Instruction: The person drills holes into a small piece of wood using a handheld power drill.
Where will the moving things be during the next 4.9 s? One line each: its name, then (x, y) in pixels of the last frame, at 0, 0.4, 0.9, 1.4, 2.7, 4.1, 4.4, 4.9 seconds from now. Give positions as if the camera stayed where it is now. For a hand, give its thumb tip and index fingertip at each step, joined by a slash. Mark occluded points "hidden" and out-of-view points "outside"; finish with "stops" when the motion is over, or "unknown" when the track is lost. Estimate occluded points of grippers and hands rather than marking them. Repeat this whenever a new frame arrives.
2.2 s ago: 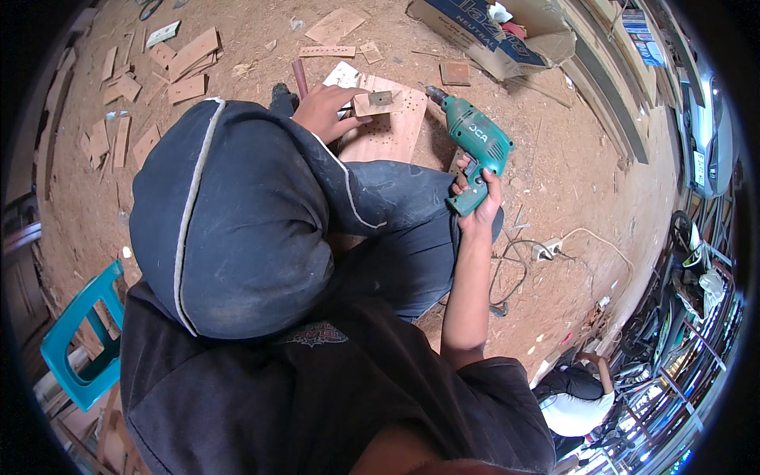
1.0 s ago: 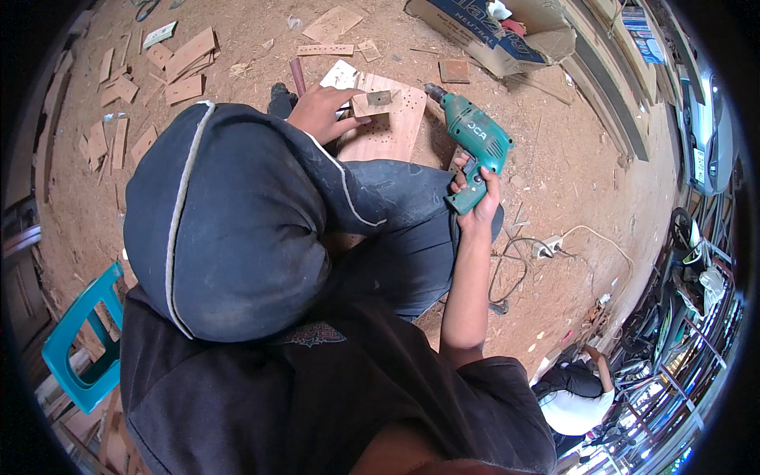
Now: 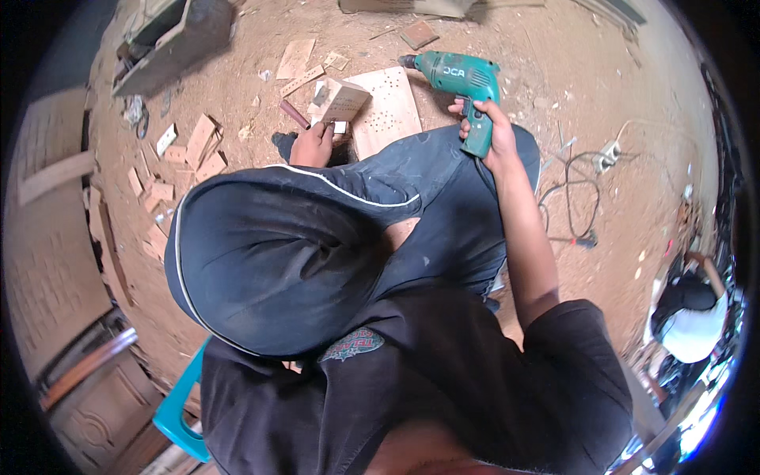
perforated wooden block with handle: (340, 101) (341, 102) (338, 103) (338, 104) (356, 112) (359, 107) (363, 109) (352, 105)
left hand: (331, 127)/(324, 132) (332, 126)/(324, 133) (330, 126)/(322, 136) (329, 126)/(326, 140) (347, 133)/(332, 137) (343, 131)/(339, 131) (345, 130)/(348, 138) (340, 125)/(339, 136)

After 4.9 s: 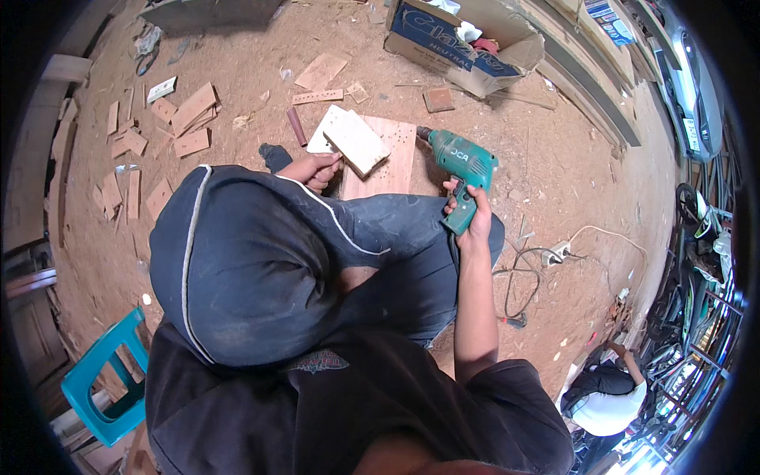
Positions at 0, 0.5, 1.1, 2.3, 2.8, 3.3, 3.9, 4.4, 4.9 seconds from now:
teal power drill: (463, 159) (463, 158) (463, 160) (461, 156) (459, 157) (465, 157) (465, 160) (471, 162) (478, 179)
perforated wooden block with handle: (356, 141) (351, 136) (351, 133) (366, 138) (364, 137) (365, 138) (363, 152) (381, 139) (381, 140)
left hand: (337, 155)/(333, 166) (323, 149)/(319, 162) (323, 146)/(329, 163) (337, 150)/(328, 149) (336, 154)/(325, 148) (358, 157)/(349, 131) (354, 146)/(326, 166) (354, 167)/(337, 175) (368, 177)/(348, 187)
right hand: (471, 185)/(455, 179) (470, 185)/(455, 179) (467, 185)/(453, 178) (469, 182)/(455, 176) (468, 182)/(453, 176) (470, 187)/(456, 177) (475, 189)/(460, 179) (479, 193)/(463, 182) (492, 223)/(477, 208)

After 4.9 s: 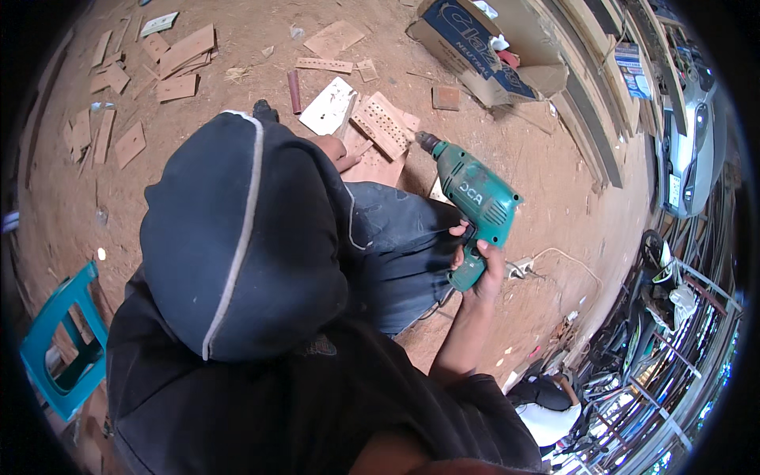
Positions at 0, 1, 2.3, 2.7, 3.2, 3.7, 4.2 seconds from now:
teal power drill: (476, 194) (458, 199) (457, 198) (455, 198) (448, 199) (458, 199) (464, 203)
right hand: (481, 240)/(467, 220) (468, 246)/(459, 234) (454, 238)/(462, 213) (454, 241)/(464, 206) (453, 244)/(463, 199) (464, 242)/(462, 227) (462, 263)/(458, 233)

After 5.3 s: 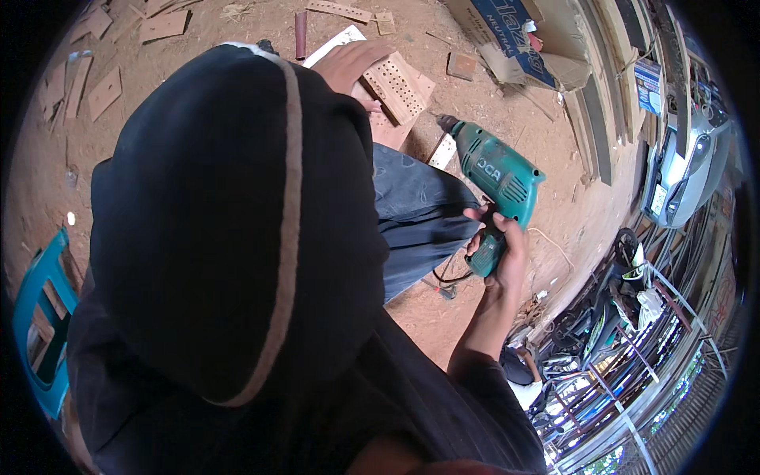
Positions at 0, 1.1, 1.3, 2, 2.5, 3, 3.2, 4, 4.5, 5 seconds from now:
teal power drill: (496, 170) (499, 158) (499, 158) (497, 138) (504, 130) (504, 131) (503, 131) (500, 129) stops
left hand: (376, 101)/(392, 48) (384, 104)/(406, 59) stops
right hand: (498, 215)/(483, 208) (503, 200)/(488, 197) (502, 200)/(490, 196) (504, 189)/(502, 181) (517, 180)/(515, 177) (516, 178)/(515, 178) (517, 179)/(516, 178) (513, 177)/(516, 178) stops

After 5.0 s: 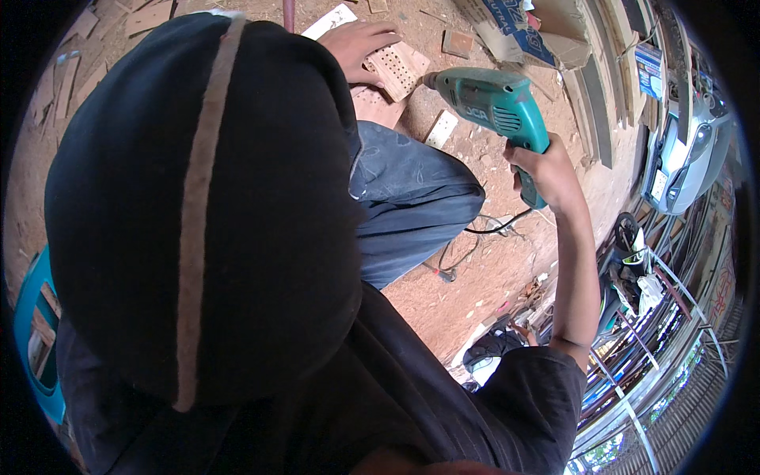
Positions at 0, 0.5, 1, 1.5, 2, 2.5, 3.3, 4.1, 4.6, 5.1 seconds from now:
teal power drill: (493, 103) (491, 103) (490, 103) (489, 102) (489, 103) (488, 104) (502, 104) (510, 162) (491, 155) (494, 158)
perforated wooden block with handle: (394, 71) (394, 71) (396, 71) (395, 71) (395, 71) (398, 73) (398, 71) (386, 65) (386, 51) (376, 65)
left hand: (376, 77)/(399, 35) (376, 77)/(401, 35) (376, 76)/(401, 35) (377, 76)/(402, 35) (378, 74)/(402, 35) (376, 80)/(404, 40) (376, 76)/(400, 40) (347, 105)/(320, 93) (339, 78)/(337, 84) (319, 61)/(325, 52)

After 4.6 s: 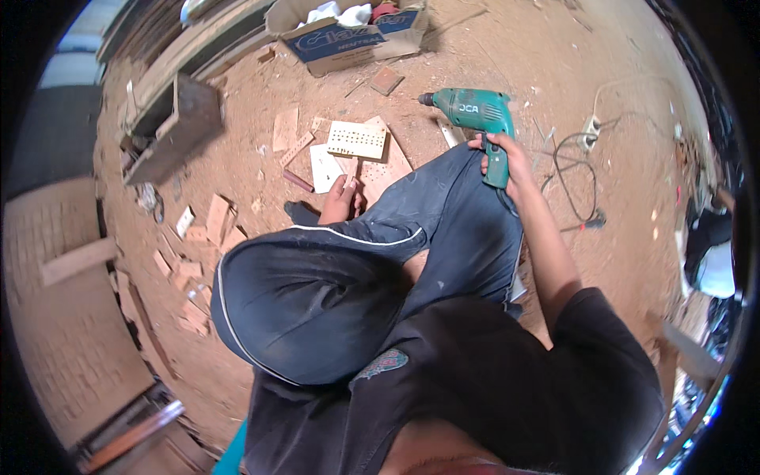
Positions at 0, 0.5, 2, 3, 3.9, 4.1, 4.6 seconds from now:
perforated wooden block with handle: (356, 140) (364, 152) (357, 156) (367, 161) stops
left hand: (355, 181)/(359, 185) (334, 186)/(332, 178) (334, 180)/(343, 193) (375, 186)/(346, 136) (382, 182)/(367, 133) stops

